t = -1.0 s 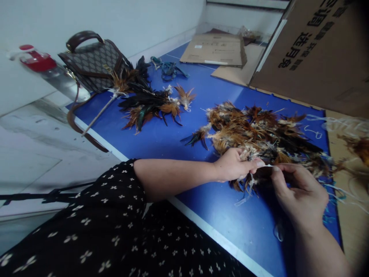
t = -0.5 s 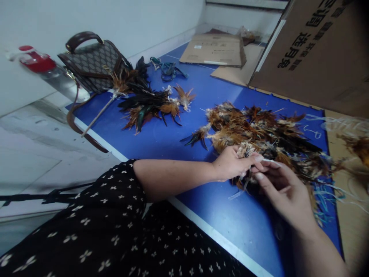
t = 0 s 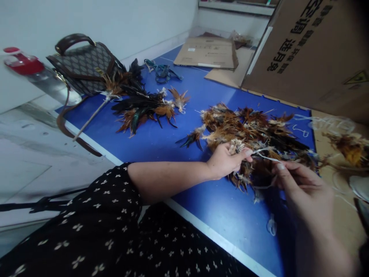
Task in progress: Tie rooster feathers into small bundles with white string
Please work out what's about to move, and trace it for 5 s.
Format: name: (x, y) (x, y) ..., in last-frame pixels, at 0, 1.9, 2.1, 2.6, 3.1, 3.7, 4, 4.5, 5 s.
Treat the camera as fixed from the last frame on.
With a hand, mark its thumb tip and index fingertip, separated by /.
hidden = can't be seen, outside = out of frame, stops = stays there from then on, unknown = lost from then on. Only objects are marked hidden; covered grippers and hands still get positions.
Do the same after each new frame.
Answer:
brown and black feather bundle: (238, 160) (238, 161) (239, 161) (240, 163) (237, 174) (246, 177) (243, 180) (237, 182) (238, 178)
white string: (264, 155) (259, 162) (260, 162) (258, 167) (262, 164) (268, 163) (261, 162) (267, 162) (272, 164)
left hand: (263, 150)/(249, 156) (258, 153)/(242, 152) (258, 156)/(243, 153) (267, 159)/(247, 160) (273, 166)/(252, 163) (245, 184)/(250, 179) (248, 185)/(251, 183) (272, 188)/(254, 181) (269, 170)/(253, 174)
right hand: (274, 165)/(272, 164) (273, 165)/(271, 175) (277, 164)/(274, 175) (283, 163)/(280, 150) (273, 166)/(269, 160) (242, 171)/(250, 165) (249, 168)/(251, 168) (256, 171)/(253, 174) (296, 169)/(285, 174)

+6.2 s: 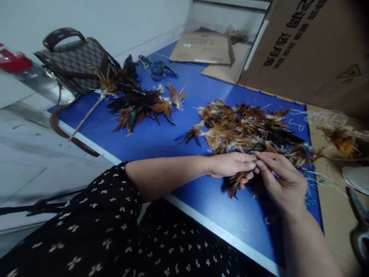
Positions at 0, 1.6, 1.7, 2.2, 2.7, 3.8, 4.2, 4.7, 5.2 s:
brown and black feather bundle: (240, 175) (237, 172) (236, 169) (239, 169) (236, 184) (238, 166) (235, 174) (240, 179) (239, 166)
white string: hidden (266, 156) (269, 158) (270, 158) (274, 161) (264, 162) (261, 167) (263, 174) (256, 158)
left hand: (271, 172)/(257, 172) (259, 161)/(251, 167) (255, 157)/(250, 163) (256, 155)/(252, 161) (271, 179)/(255, 182) (260, 150)/(253, 156) (259, 167)/(252, 174) (270, 183)/(256, 185) (270, 158)/(254, 160)
right hand: (257, 161)/(254, 154) (275, 160)/(270, 156) (288, 164)/(283, 162) (274, 202)/(271, 207) (281, 203)/(284, 194) (273, 169)/(272, 172) (268, 165)/(266, 170) (259, 163)/(258, 170) (256, 165)/(256, 167)

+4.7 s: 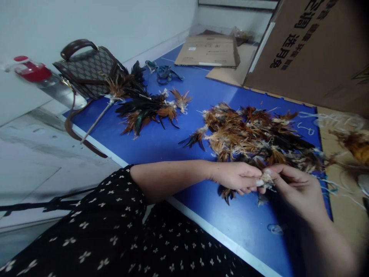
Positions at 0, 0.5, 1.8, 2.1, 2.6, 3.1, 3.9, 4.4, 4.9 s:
brown and black feather bundle: (244, 185) (243, 172) (240, 171) (242, 179) (250, 175) (247, 173) (246, 174) (245, 173) (251, 182)
white string: (269, 181) (261, 163) (256, 164) (258, 165) (263, 168) (258, 166) (258, 167) (256, 163) (257, 163)
left hand: (276, 191)/(260, 192) (275, 165)/(258, 166) (256, 159)/(253, 166) (251, 185)/(243, 182) (266, 175)/(251, 173) (261, 169)/(252, 170) (271, 171)/(259, 170) (261, 167)/(251, 168) (247, 181)/(246, 184)
right hand: (264, 170)/(263, 176) (261, 171)/(261, 173) (257, 174)/(255, 175) (257, 183)/(253, 183) (263, 172)/(263, 185) (258, 172)/(265, 193) (251, 171)/(257, 192) (248, 172)/(254, 187) (260, 177)/(260, 179)

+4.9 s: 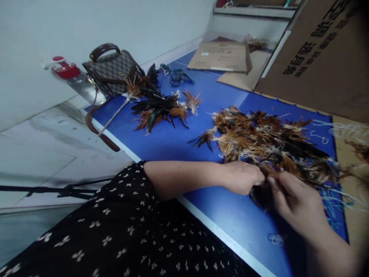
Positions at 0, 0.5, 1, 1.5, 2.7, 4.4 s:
brown and black feather bundle: (258, 186) (258, 178) (253, 178) (255, 176) (250, 179) (250, 178)
white string: (266, 167) (268, 166) (261, 168) (266, 166) (259, 165) (265, 165)
left hand: (255, 185)/(253, 188) (268, 167)/(257, 172) (259, 167)/(253, 172) (265, 159)/(261, 166) (259, 160)/(257, 167) (273, 164)/(266, 169)
right hand: (268, 181)/(268, 184) (260, 175)/(259, 182) (258, 179)/(259, 186) (263, 177)/(268, 190) (255, 176)/(260, 190) (258, 182)/(261, 177)

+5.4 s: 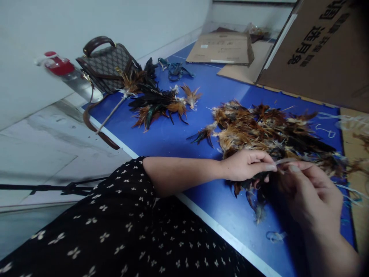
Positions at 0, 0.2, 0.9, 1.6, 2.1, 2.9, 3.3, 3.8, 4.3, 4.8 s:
brown and black feather bundle: (254, 178) (256, 171) (258, 180) (253, 186) (251, 189) (249, 182) (252, 181) (256, 180) (255, 179) (249, 184)
white string: (280, 162) (276, 161) (275, 167) (274, 172) (270, 169) (266, 176) (265, 174) (270, 170) (272, 165) (266, 170)
left hand: (290, 173)/(275, 170) (287, 158)/(274, 162) (277, 172)/(274, 177) (270, 176)/(265, 170) (279, 180)/(268, 175) (266, 180)/(263, 175) (267, 170)/(267, 174) (271, 170)/(268, 174) (273, 168)/(263, 170) (272, 167)/(266, 169)
right hand: (286, 164)/(285, 168) (276, 166)/(273, 165) (269, 168)/(271, 169) (278, 172)/(278, 178) (274, 174)/(272, 171) (269, 174)/(267, 167) (270, 172)/(268, 166) (273, 171)/(273, 169) (277, 172)/(277, 171) (267, 172)/(270, 179)

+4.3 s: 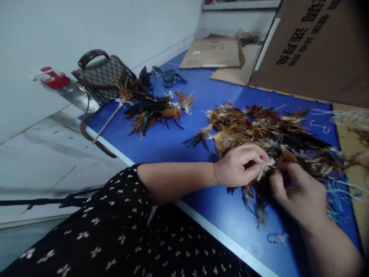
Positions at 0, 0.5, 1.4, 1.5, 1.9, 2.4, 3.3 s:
brown and black feather bundle: (253, 180) (247, 185) (243, 189) (243, 189) (243, 193) (250, 188) (250, 181)
white string: (268, 165) (262, 169) hidden hidden hidden hidden (268, 180)
left hand: (268, 167)/(259, 170) (267, 167)/(261, 169) (256, 180)/(256, 178) (258, 180)/(257, 177) (262, 185)/(255, 178) (264, 175)/(254, 171) (265, 176)/(263, 179)
right hand: (274, 171)/(274, 170) (264, 172)/(268, 179) (263, 179)/(261, 177) (265, 179)/(262, 169) (262, 178)/(259, 176) (265, 180)/(264, 180) (265, 174)/(269, 167)

